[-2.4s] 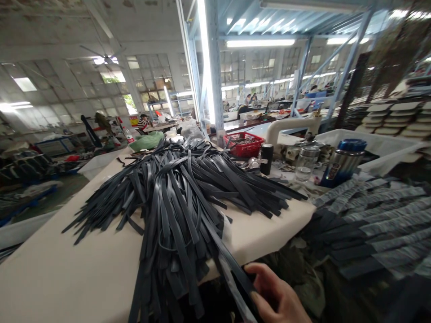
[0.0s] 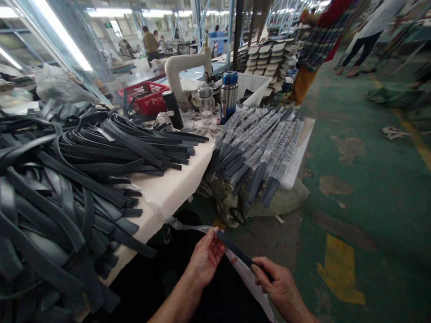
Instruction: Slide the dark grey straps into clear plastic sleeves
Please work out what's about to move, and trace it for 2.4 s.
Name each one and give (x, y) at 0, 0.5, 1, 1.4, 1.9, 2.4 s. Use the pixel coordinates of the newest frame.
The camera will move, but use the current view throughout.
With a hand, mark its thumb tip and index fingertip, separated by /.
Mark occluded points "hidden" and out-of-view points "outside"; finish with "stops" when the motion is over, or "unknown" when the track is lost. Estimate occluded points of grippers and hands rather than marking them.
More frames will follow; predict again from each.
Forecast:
dark grey strap: (242, 256) (244, 256) (251, 254) (258, 256) (244, 246) (239, 245)
clear plastic sleeve: (192, 228) (193, 229) (225, 220) (243, 233) (235, 233) (231, 238)
left hand: (213, 229)/(217, 229) (215, 231)/(219, 232) (254, 254)/(256, 259) (265, 258)/(270, 265) (245, 244)/(251, 248) (231, 233)/(235, 234)
right hand: (252, 266)/(249, 268) (252, 266)/(249, 270) (257, 267)/(256, 277) (273, 281)/(269, 259) (256, 260)/(253, 240) (243, 248)/(239, 230)

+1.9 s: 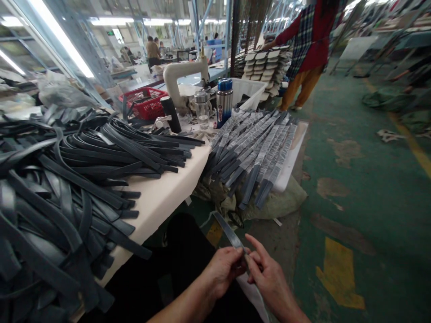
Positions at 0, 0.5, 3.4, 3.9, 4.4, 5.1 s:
dark grey strap: (238, 246) (233, 245) hidden (240, 265) (247, 256) (240, 233)
clear plastic sleeve: (229, 233) (225, 238) (246, 269) (236, 256) (243, 254) (248, 252)
left hand: (239, 245)/(245, 248) (225, 234)/(229, 235) (217, 223)/(221, 222) (229, 234)/(246, 245) (210, 217)/(214, 216) (236, 240)/(245, 249)
right hand: (249, 260)/(247, 240) (237, 248)/(233, 230) unknown

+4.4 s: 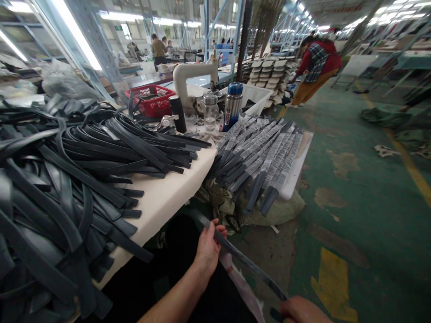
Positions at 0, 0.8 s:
dark grey strap: (249, 265) (249, 242)
clear plastic sleeve: (246, 262) (257, 263)
left hand: (214, 222)/(217, 221) (243, 249)/(251, 259)
right hand: outside (246, 212)/(238, 214)

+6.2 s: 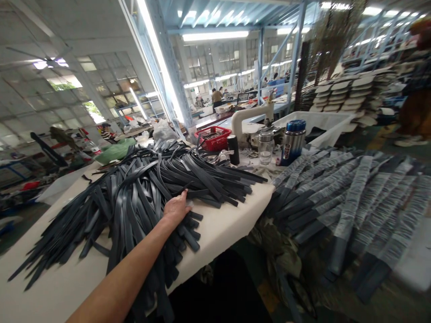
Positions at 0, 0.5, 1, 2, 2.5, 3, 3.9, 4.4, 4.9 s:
dark grey strap: hidden hidden (265, 293) (251, 238) (259, 239) (262, 225) (262, 222) (265, 224) hidden
clear plastic sleeve: hidden hidden (196, 232) (228, 260) (242, 263) (242, 255) (236, 276) (245, 286) outside
left hand: (189, 206)/(186, 191) (182, 203)/(182, 197) (202, 276)/(211, 271) unknown

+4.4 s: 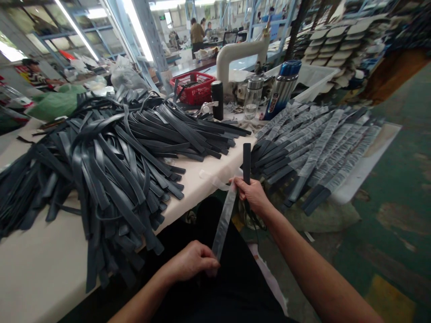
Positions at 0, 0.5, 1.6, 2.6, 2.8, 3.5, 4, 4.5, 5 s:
dark grey strap: (246, 170) hidden (261, 245) (267, 240) (264, 234) (260, 228) (258, 229) (260, 237) (267, 250)
clear plastic sleeve: (226, 218) (268, 235) (243, 219) (245, 214) (247, 215) (250, 217) (252, 222) (255, 228) (259, 239)
left hand: (218, 264)/(217, 274) (289, 244)/(288, 253) (247, 216)/(250, 222) (256, 220)/(260, 225) (255, 218)/(259, 223) (254, 217)/(257, 221) (248, 213)/(251, 216) (253, 220)/(257, 223) (246, 211)/(250, 212)
right hand: (235, 177)/(229, 181) (277, 257)/(272, 264) (262, 254)/(265, 279) (272, 239)/(267, 222) (266, 235)/(262, 218) (264, 228)/(260, 213) (269, 240)/(258, 239) (268, 238)/(256, 233) (288, 276)/(293, 295)

